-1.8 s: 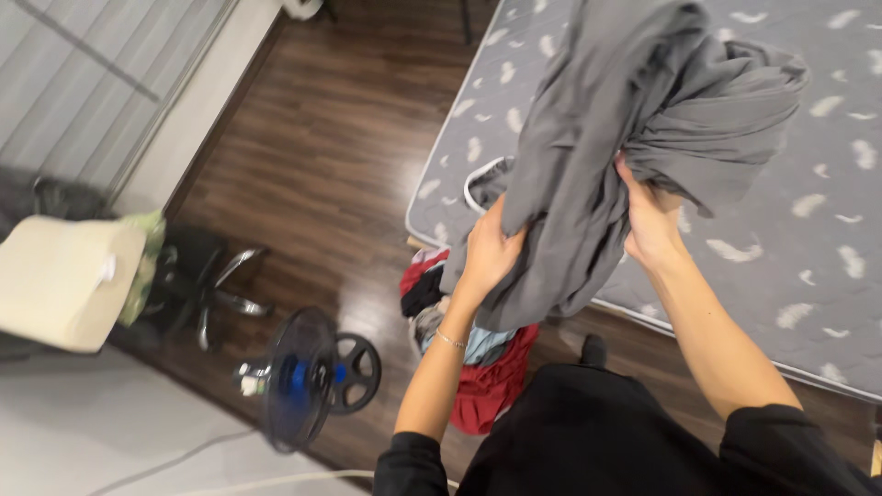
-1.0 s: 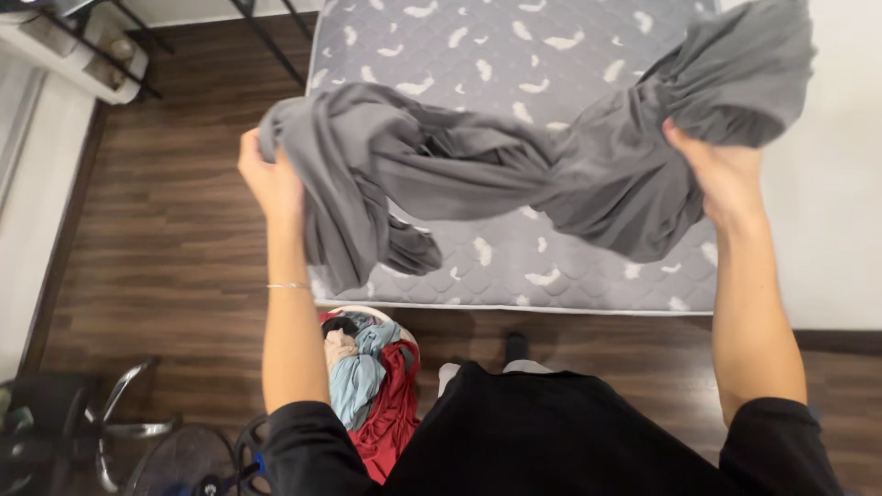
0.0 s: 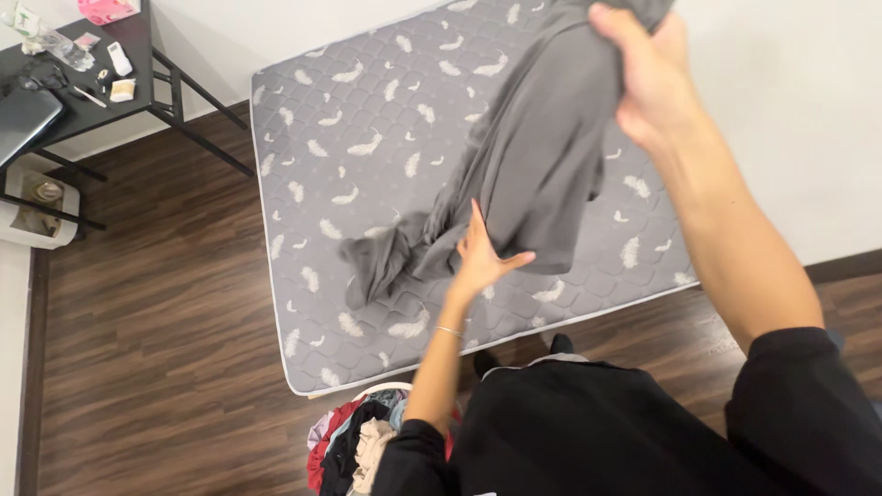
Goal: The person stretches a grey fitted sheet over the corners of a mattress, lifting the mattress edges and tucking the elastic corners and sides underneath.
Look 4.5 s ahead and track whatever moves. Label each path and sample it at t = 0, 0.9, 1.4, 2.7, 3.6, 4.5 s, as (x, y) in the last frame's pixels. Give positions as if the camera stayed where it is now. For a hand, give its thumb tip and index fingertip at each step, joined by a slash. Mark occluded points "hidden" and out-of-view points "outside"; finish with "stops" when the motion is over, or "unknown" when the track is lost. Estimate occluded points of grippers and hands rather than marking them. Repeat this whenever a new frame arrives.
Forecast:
grey fitted sheet: (517, 165) (539, 110) (490, 199) (513, 225) (508, 245) (511, 235)
left hand: (520, 249)/(466, 200) (410, 138)/(414, 136) (430, 124)/(425, 129) (447, 216)/(441, 180) (454, 286)/(446, 257) (563, 264)/(567, 263)
right hand: (601, 15)/(596, 2) (659, 19)/outside (571, 197)/(564, 178) (608, 162)/(617, 132) (685, 176)/(658, 180) (623, 189)/(607, 202)

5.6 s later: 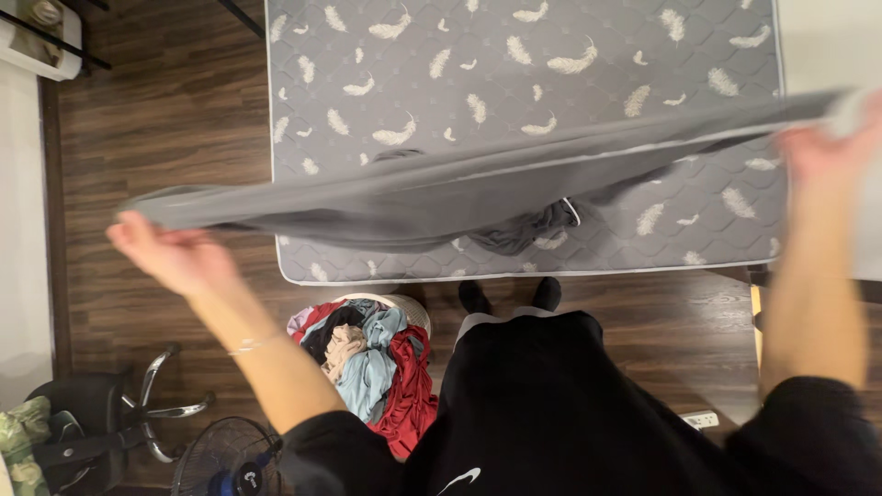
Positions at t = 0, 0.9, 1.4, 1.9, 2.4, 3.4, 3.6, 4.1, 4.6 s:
grey fitted sheet: (462, 193) (491, 203) (493, 202) (508, 202) (499, 184) (467, 209) (455, 187) outside (538, 124)
left hand: (131, 219)/(127, 227) (375, 237)/(359, 228) (514, 234)/(512, 228) (322, 205)/(318, 202) (360, 219)/(353, 213) (367, 216)/(378, 223) (256, 158)/(270, 144) outside (250, 232)/(260, 217)
right hand: (860, 113)/(832, 114) (650, 199)/(624, 195) (549, 240)/(533, 241) (804, 192)/(748, 172) (687, 159)/(647, 148) (635, 208)/(599, 213) (732, 131)/(675, 143) outside (821, 168)/(783, 140)

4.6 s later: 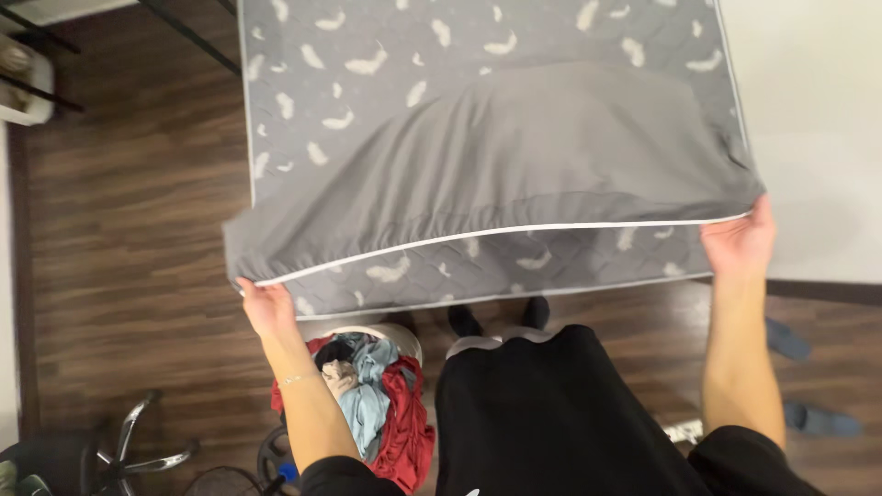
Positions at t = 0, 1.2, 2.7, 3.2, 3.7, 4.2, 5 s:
grey fitted sheet: (517, 158) (561, 183) (513, 222) (502, 223) (493, 228) (448, 56) (498, 146)
left hand: (234, 277)/(244, 261) (450, 210)/(451, 213) (412, 265)/(409, 258) (394, 277)/(400, 273) (385, 308)/(396, 306) outside (251, 279)/(267, 267)
right hand: (779, 190)/(742, 165) (666, 204)/(631, 189) (630, 231)/(577, 223) (629, 247)/(602, 238) (630, 265)/(613, 262) (773, 85)/(739, 79) (722, 223)/(726, 234)

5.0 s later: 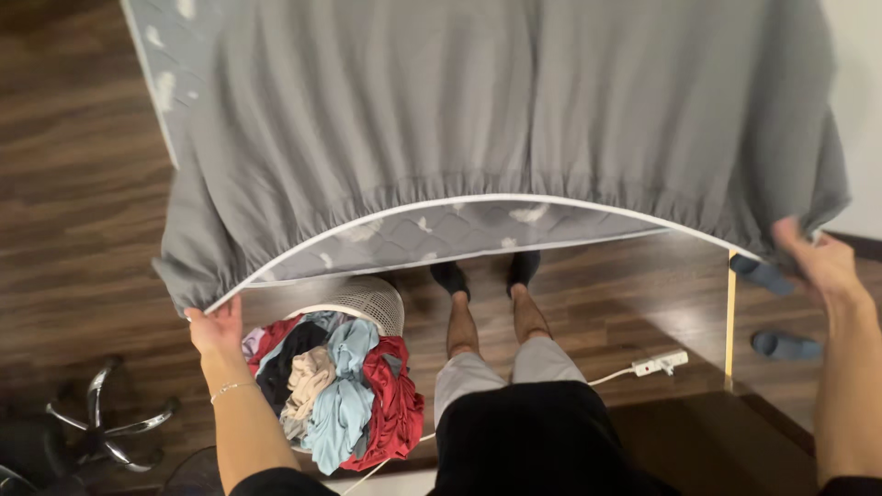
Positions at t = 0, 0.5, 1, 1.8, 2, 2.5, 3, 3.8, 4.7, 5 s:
grey fitted sheet: (503, 103) (500, 151) (494, 160) (477, 162) (480, 170) (479, 158) (478, 164) (471, 151) (676, 74) (706, 72)
grey feather-patterned mattress: (469, 62) (469, 62) (469, 62) (469, 62) (469, 62) (469, 62) (469, 62) (469, 62) (469, 62) (607, 80)
left hand: (176, 301)/(197, 277) (292, 280)/(311, 276) (323, 267)/(332, 269) (459, 178)/(443, 175) (435, 178)/(432, 181) (434, 194)/(432, 198) (413, 211)/(408, 212) (356, 252)/(346, 255) (741, 166)/(730, 164) (754, 154)/(745, 146)
right hand: (792, 217)/(786, 221) (722, 247)/(717, 251) (730, 244)/(720, 245) (511, 176)/(528, 164) (534, 172)/(541, 172) (551, 190)/(553, 192) (568, 197)/(571, 194) (643, 222)/(635, 208) (777, 194)/(765, 196) (768, 220)/(744, 218)

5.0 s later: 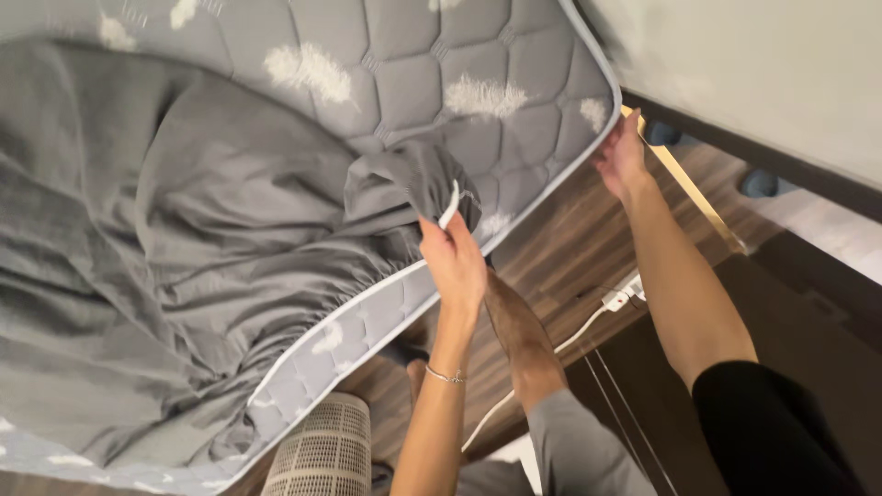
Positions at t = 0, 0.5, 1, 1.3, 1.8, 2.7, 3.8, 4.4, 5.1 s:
grey fitted sheet: (193, 248) (225, 226) outside outside outside outside outside outside outside
grey feather-patterned mattress: (248, 117) (259, 120) outside outside outside outside outside outside outside
left hand: (449, 211)/(433, 192) (458, 195)/(455, 188) (433, 488)/(423, 437) outside outside outside outside outside outside
right hand: (634, 113)/(607, 112) (644, 93)/(603, 79) (690, 315)/(645, 260) outside outside outside outside outside outside

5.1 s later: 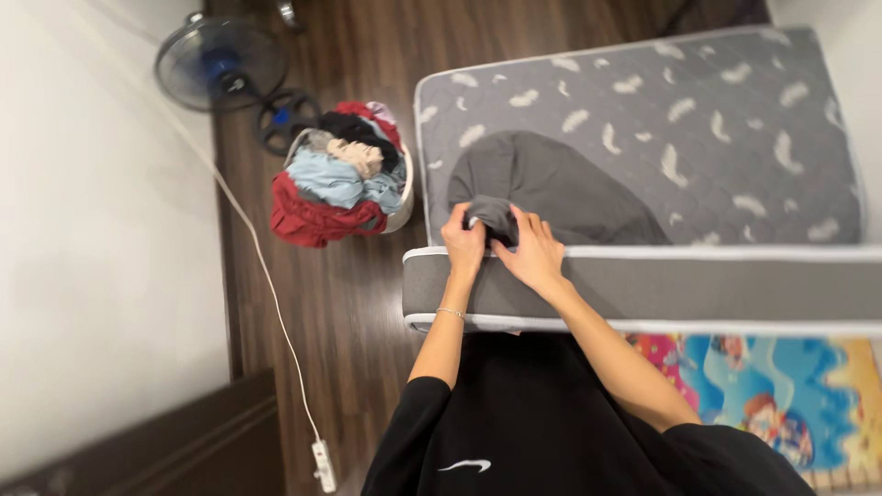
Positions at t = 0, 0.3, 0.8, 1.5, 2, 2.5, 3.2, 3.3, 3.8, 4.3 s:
grey fitted sheet: (544, 190) (576, 199) (592, 216) (560, 223) (536, 232) (520, 253) (516, 259) (513, 263) (519, 264) (553, 245)
left hand: (474, 216)/(472, 204) (478, 203)/(476, 187) (439, 216)/(427, 195) (433, 231)/(422, 232) (388, 288)/(380, 284) (398, 348)/(397, 335) (403, 356)/(395, 355) (405, 369)/(397, 368) (388, 369)/(385, 365) (412, 361)/(396, 365)
right hand: (497, 243)/(513, 207) (538, 210)/(533, 190) (656, 172)/(668, 145) (611, 200)/(608, 190) (605, 208)/(602, 194) (604, 285)/(589, 276) (593, 287)/(582, 280) (609, 283)/(602, 276) (587, 328)/(572, 319) (663, 283)/(644, 259)

